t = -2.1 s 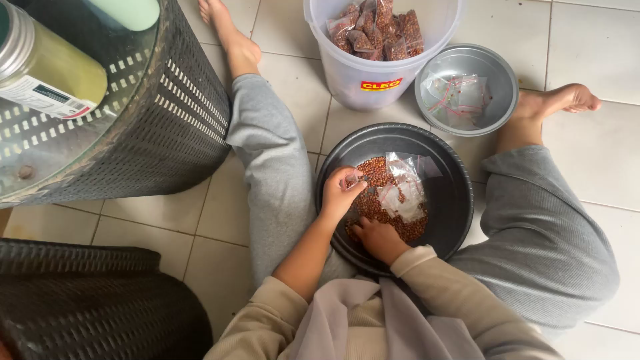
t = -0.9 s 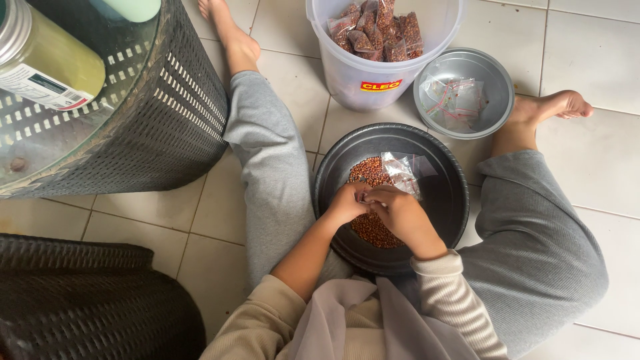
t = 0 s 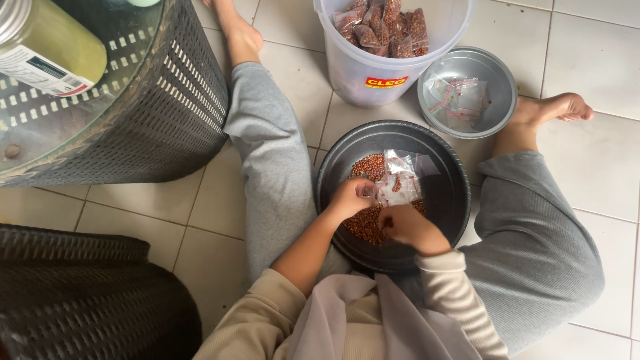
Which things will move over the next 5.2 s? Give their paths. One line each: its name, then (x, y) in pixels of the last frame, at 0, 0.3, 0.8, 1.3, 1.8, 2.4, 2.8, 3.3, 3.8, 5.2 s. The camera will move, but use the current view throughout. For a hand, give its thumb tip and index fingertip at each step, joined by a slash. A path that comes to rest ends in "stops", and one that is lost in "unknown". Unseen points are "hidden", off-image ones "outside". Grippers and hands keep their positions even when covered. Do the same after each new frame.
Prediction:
small clear zip bag: (367, 191) (371, 203) (371, 201) (364, 187) (363, 187) (369, 199) (369, 198) (376, 195) (374, 189) (389, 29)
left hand: (379, 204)/(377, 192) (382, 217)/(376, 208) (383, 217)/(373, 209) (378, 197)/(375, 183) (377, 198)/(376, 183) (382, 208)/(374, 203) (386, 206)/(375, 202) (377, 188)/(383, 181) (372, 181)/(371, 177) (354, 162)/(364, 161)
right hand: (383, 226)/(378, 226) (379, 206)/(376, 203) (375, 206)/(369, 196) (389, 215)/(396, 213) (365, 239)/(367, 235) (377, 202)/(369, 198) (375, 204)/(365, 189) (391, 194)/(390, 189) (383, 187)/(385, 182) (390, 34)/(398, 7)

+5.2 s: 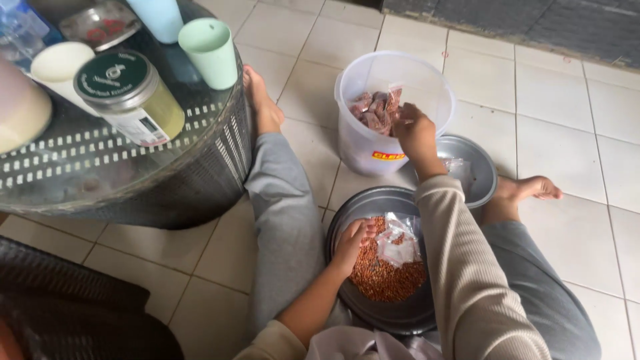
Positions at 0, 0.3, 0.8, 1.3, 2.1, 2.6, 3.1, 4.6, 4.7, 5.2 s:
small clear zip bag: hidden hidden (413, 244) (398, 260) (389, 252) (387, 260) (383, 257) (373, 253) (376, 257) (372, 260)
left hand: (364, 222)/(372, 222) (376, 230)/(382, 230) (383, 244)/(383, 242) (397, 263)/(409, 249) (391, 252)/(377, 244) (385, 256)/(383, 254) (382, 274)/(392, 239) (384, 261)/(384, 254) (385, 263)/(378, 260) (386, 261)/(380, 260)
right hand: (397, 122)/(403, 104) (411, 223)/(413, 216) (421, 234)/(423, 232) (404, 254)/(398, 258) (392, 257)/(394, 257) (392, 261)/(390, 260) (393, 259)/(382, 251) (392, 277)/(386, 274) (385, 265)/(382, 258) (380, 256)/(372, 248)

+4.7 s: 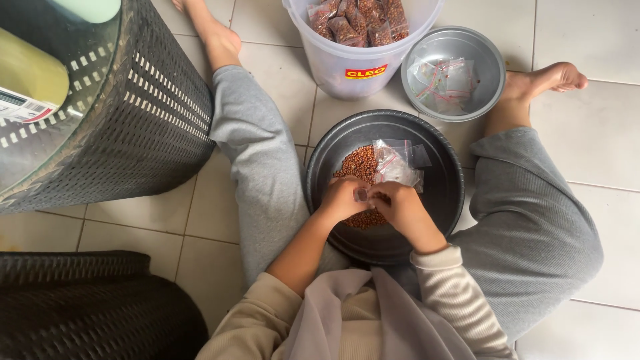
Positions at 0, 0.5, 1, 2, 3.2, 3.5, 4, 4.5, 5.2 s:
small clear zip bag: (361, 194) (359, 196) (338, 174) (360, 198) (362, 197) (363, 199) (351, 177) (351, 179) (360, 196)
left hand: (372, 199)/(363, 197) (374, 196)/(367, 196) (354, 173)/(345, 158) (372, 200)/(371, 196) (380, 214)/(373, 203) (381, 210)/(368, 204) (366, 182)/(361, 171) (366, 185)/(361, 172) (375, 204)/(365, 198)
right hand: (370, 203)/(366, 195) (361, 196)/(351, 188) (341, 211)/(336, 202) (360, 203)/(350, 192) (366, 200)/(359, 193) (362, 199)/(353, 192) (359, 195)/(362, 174) (388, 234)/(387, 236) (360, 200)/(354, 195)

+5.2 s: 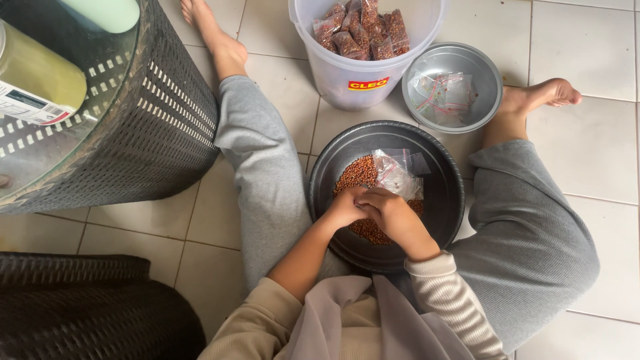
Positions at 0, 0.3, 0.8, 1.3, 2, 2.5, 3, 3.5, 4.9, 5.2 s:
small clear zip bag: (361, 203) (361, 199) (356, 193) (364, 204) (348, 183) (338, 181) (353, 188) (366, 205) (354, 191) (362, 199)
bunch of empty clear zip bags: (398, 174) (398, 174) (398, 174) (398, 174) (398, 174) (389, 175) (384, 172) stops
left hand: (375, 212)/(366, 206) (375, 211)/(368, 198) (372, 203)/(363, 192) (374, 215)/(366, 208) (362, 186)/(352, 178) (353, 179)/(346, 173) (368, 194)/(361, 186) (381, 222)/(378, 207) (370, 201)/(364, 189) (377, 210)/(373, 198)
right hand: (361, 206)/(356, 202) (392, 219)/(408, 215) (364, 243)/(366, 242) (367, 207)/(363, 201) (367, 183)/(366, 171) (348, 195)/(349, 182) (380, 234)/(381, 243) (376, 206)/(370, 202) (358, 244)/(355, 246) (382, 216)/(379, 212)

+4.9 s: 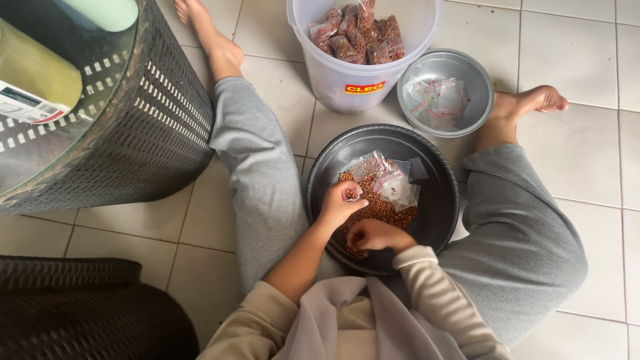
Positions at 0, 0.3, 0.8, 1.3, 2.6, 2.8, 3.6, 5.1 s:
small clear zip bag: (351, 194) (359, 202) (362, 205) (371, 204) hidden hidden hidden hidden
small clear zip bag: hidden hidden hidden hidden hidden (392, 186) (366, 195) (365, 211)
left hand: (366, 204)/(360, 192) (373, 213)/(370, 201) (375, 214)/(365, 210) (369, 194)/(370, 190) (360, 181)/(363, 180) (363, 181)/(364, 178) (363, 188)/(366, 188) (361, 224)/(376, 192)
right hand: (355, 247)/(352, 249) (379, 219)/(376, 215) (365, 208)/(353, 201) (382, 204)/(381, 201) (402, 130)/(404, 137) (395, 201)/(408, 188) (364, 208)/(380, 188) (372, 211)/(363, 205)

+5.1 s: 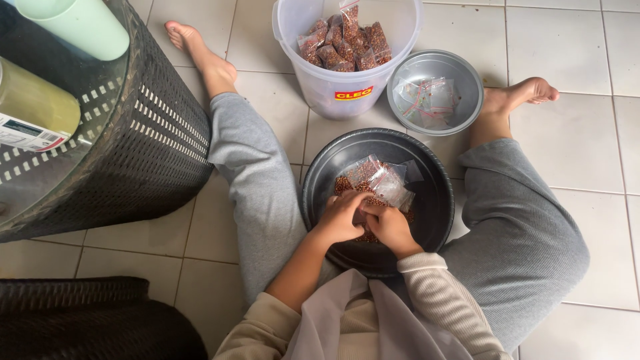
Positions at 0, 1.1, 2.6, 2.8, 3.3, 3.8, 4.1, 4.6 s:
small clear zip bag: (363, 214) (353, 201) (358, 214) (359, 214) (352, 201) (351, 203) (357, 205) (361, 207)
left hand: (360, 228)/(372, 194) (362, 204)/(358, 189) (369, 223)/(364, 214) (372, 221)/(365, 215) (369, 207)/(361, 198) (368, 211)/(362, 203) (372, 212)/(367, 203) (377, 215)/(368, 209)
right hand: (370, 214)/(360, 208) (398, 192)/(406, 184) (360, 217)/(351, 207) (357, 220)/(348, 209) (351, 231)/(370, 222) (378, 237)/(375, 235) (366, 209)/(359, 203) (360, 209)/(353, 203)

